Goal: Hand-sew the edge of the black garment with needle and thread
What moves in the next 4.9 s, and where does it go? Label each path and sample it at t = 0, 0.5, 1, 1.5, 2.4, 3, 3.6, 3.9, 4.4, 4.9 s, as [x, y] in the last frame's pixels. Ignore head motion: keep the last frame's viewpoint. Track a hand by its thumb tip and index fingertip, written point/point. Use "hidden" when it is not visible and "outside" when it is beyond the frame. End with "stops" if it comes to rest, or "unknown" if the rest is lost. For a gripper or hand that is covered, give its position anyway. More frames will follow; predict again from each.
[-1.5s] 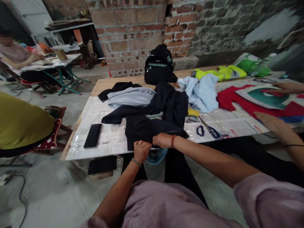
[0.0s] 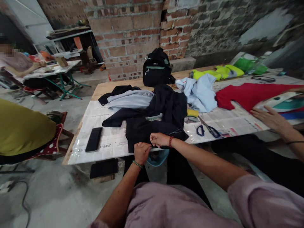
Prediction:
needle with white thread: [151, 142] [152, 144] [151, 143] [152, 143] [151, 145] [154, 151] stops
right hand: [152, 143]/[151, 142] [152, 141]/[153, 142] [150, 141]/[152, 145] [151, 141]/[154, 146] [151, 143]/[153, 146] [154, 155]/[153, 156] [153, 149]/[154, 151] stops

